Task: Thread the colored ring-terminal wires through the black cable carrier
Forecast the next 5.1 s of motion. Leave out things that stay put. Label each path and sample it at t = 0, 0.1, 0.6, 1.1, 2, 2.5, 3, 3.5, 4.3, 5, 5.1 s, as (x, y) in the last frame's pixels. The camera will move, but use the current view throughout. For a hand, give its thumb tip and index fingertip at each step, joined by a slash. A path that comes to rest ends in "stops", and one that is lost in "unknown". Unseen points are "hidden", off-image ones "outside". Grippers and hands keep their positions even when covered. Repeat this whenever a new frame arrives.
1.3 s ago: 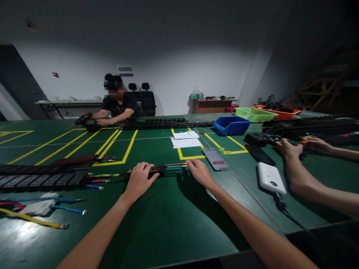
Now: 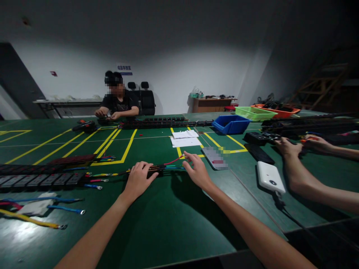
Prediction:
right hand: (184, 162)/(181, 153) (185, 162)/(183, 157) (186, 161)/(182, 154) (185, 163)/(183, 167) (185, 162)/(184, 168) (184, 161)/(180, 152) (184, 162)/(184, 166) (187, 158)/(185, 161) (188, 160)/(186, 161) (185, 163)/(188, 164) (185, 167)/(188, 166)

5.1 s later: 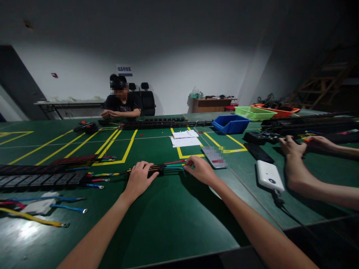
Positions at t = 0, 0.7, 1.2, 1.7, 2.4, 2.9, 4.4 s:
right hand: (185, 166)/(188, 165) (187, 169)/(187, 168) (188, 171)/(189, 168) (189, 168)/(189, 170) (184, 162)/(190, 167) (186, 164)/(192, 174) (186, 163)/(192, 172)

